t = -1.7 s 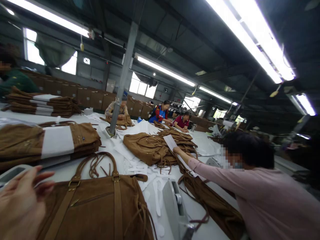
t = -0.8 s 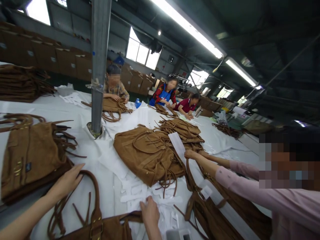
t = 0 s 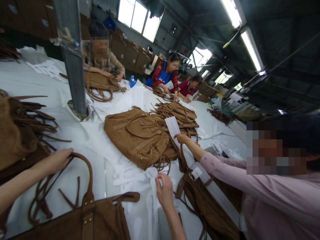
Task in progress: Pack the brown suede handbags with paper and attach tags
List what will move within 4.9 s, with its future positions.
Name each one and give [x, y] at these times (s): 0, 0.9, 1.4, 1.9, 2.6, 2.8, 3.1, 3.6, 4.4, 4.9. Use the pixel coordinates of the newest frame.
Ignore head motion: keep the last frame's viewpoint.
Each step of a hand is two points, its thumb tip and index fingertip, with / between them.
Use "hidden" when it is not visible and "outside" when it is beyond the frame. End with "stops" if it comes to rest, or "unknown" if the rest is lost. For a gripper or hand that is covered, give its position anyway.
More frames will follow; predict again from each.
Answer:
brown suede handbag: hidden [63, 217] [52, 234] [49, 235] [45, 237] [44, 236] [43, 235] outside [34, 239] outside
narrow white paper strip: [154, 195] [134, 171] [148, 171] [148, 170] [86, 186] [78, 185] [65, 184] [48, 201] [39, 195] [38, 158]
right hand: [158, 177]/[156, 178] [136, 167]/[134, 163] [145, 177]/[141, 183] [155, 168]/[152, 176] [99, 183]/[103, 187] [126, 175]/[128, 174] [71, 188]/[72, 186] [53, 187]/[58, 183] [39, 193]/[45, 181] [35, 158]/[47, 161]

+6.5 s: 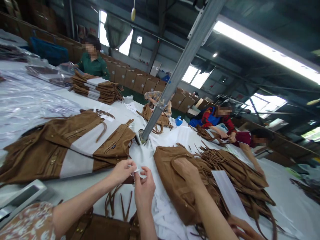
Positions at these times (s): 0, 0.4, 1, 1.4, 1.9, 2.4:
brown suede handbag: [107, 229] [107, 223] [112, 226] [110, 225] [95, 222] [95, 233]
narrow white paper strip: [138, 171] [133, 174] [136, 161] [134, 160] [131, 167] hidden
left hand: [138, 166]/[135, 171] [135, 158]/[133, 163] [141, 149]/[140, 153] [136, 149]/[135, 152] [94, 239]/[109, 219] unknown
right hand: [138, 171]/[138, 170] [137, 178]/[134, 181] [136, 172]/[131, 163] [130, 155]/[127, 155] [119, 151]/[119, 153] [123, 157]/[121, 151]

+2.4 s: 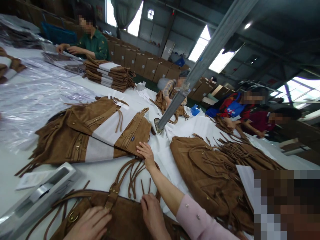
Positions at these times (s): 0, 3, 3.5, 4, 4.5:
brown suede handbag: [122, 219] [128, 231] [127, 231] [120, 239] outside
right hand: [142, 148]/[141, 142] [166, 229]/[166, 237] [170, 227]/[167, 226] stops

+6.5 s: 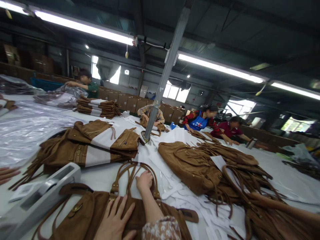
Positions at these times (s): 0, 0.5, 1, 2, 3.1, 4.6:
brown suede handbag: [127, 219] [127, 225] outside outside outside outside
wide white paper band: hidden [143, 177] [126, 220] outside [137, 162] [137, 162]
right hand: [138, 175]/[144, 173] [144, 169]/[144, 168] outside/[124, 238] outside unknown

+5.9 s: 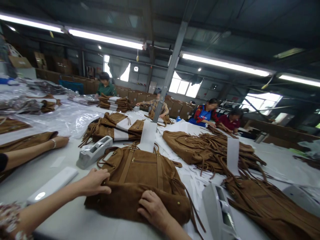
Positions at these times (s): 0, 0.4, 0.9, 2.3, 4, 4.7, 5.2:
left hand: [110, 190]/[106, 185] [110, 183]/[110, 176] [105, 217]/[118, 199] [111, 186]/[105, 180] [110, 189]/[116, 187] [136, 200]/[139, 196] [126, 204]/[136, 207]
right hand: [139, 210]/[140, 207] [122, 189]/[130, 181] [121, 185]/[127, 186] [126, 180]/[129, 178] [153, 218]/[161, 199] [166, 213]/[168, 196] [175, 206]/[173, 207]

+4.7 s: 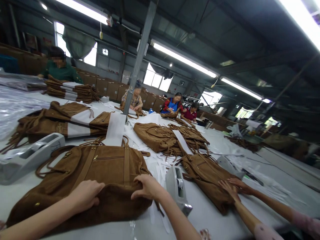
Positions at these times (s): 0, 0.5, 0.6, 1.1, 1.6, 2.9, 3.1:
brown suede handbag: [98, 181] [94, 183] [97, 183] [97, 182] [99, 182] [103, 169] [98, 176]
left hand: [95, 199]/[100, 193] [82, 208]/[96, 206] [82, 207]/[95, 206] [68, 211]/[83, 192] [30, 235]/[54, 209] [133, 178]/[137, 165] [124, 205]/[133, 182]
right hand: [128, 203]/[132, 185] [139, 193]/[138, 194] [137, 195]/[136, 191] [133, 195]/[129, 190] [133, 205]/[123, 195] unknown

